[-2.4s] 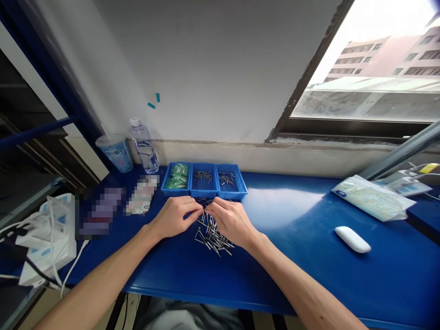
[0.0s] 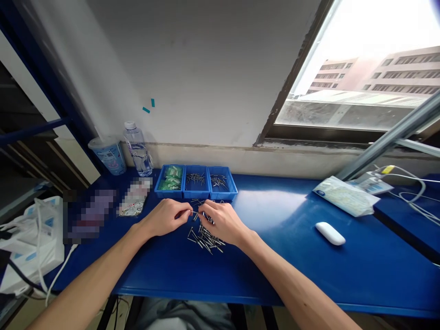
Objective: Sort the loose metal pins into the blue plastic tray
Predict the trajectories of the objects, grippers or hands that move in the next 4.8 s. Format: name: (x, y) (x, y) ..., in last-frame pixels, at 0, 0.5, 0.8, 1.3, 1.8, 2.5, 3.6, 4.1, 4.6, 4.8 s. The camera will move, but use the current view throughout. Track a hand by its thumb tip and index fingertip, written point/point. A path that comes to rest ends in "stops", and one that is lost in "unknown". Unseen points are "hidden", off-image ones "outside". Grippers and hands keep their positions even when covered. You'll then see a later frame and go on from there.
thin metal pin: (195, 213) (196, 213) (195, 213) (195, 212) (195, 212) (196, 212) (195, 208) (190, 198) (190, 202) (193, 209)
left hand: (189, 211)/(191, 219) (190, 212)/(194, 217) (190, 214)/(191, 219) (189, 214)/(188, 222) (189, 215)/(187, 222) (189, 215)/(187, 223) (188, 209)/(192, 212) (185, 201)/(187, 200) (185, 206)/(188, 208) (186, 210)/(188, 214)

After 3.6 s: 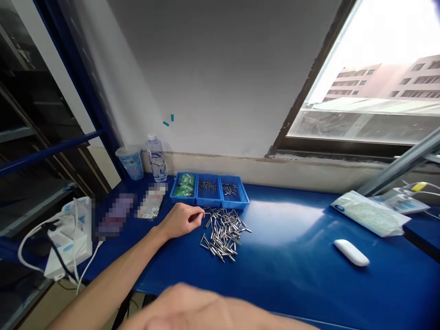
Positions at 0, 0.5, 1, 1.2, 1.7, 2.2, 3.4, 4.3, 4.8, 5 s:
thin metal pin: (207, 213) (202, 203) (203, 207) (205, 214) stops
left hand: (200, 214)/(204, 217) (198, 205)/(199, 205) (197, 211)/(200, 213) (199, 214)/(200, 218) (202, 221)/(195, 227) stops

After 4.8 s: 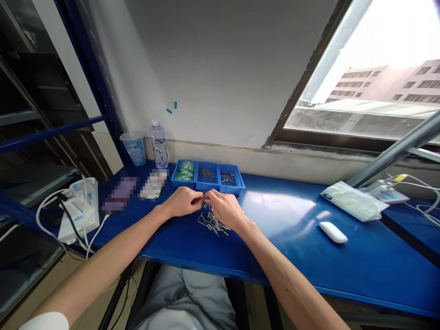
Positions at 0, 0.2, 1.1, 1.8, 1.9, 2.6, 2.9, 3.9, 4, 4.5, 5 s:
left hand: (202, 201)/(197, 207) (203, 202)/(196, 208) (203, 200)/(205, 201) (200, 202)/(203, 204) (199, 202)/(202, 204) (198, 201)/(199, 202) (198, 200)/(200, 201) (201, 201)/(204, 202) (201, 199)/(203, 200) (200, 198)/(200, 203) (199, 199)/(197, 205)
right hand: (206, 199)/(207, 202) (207, 199)/(209, 204) (233, 192)/(226, 189) (210, 201)/(206, 205) (208, 201)/(205, 206) (210, 201)/(207, 201) (209, 201)/(207, 201) (206, 201)/(205, 204) (208, 200)/(206, 202) stops

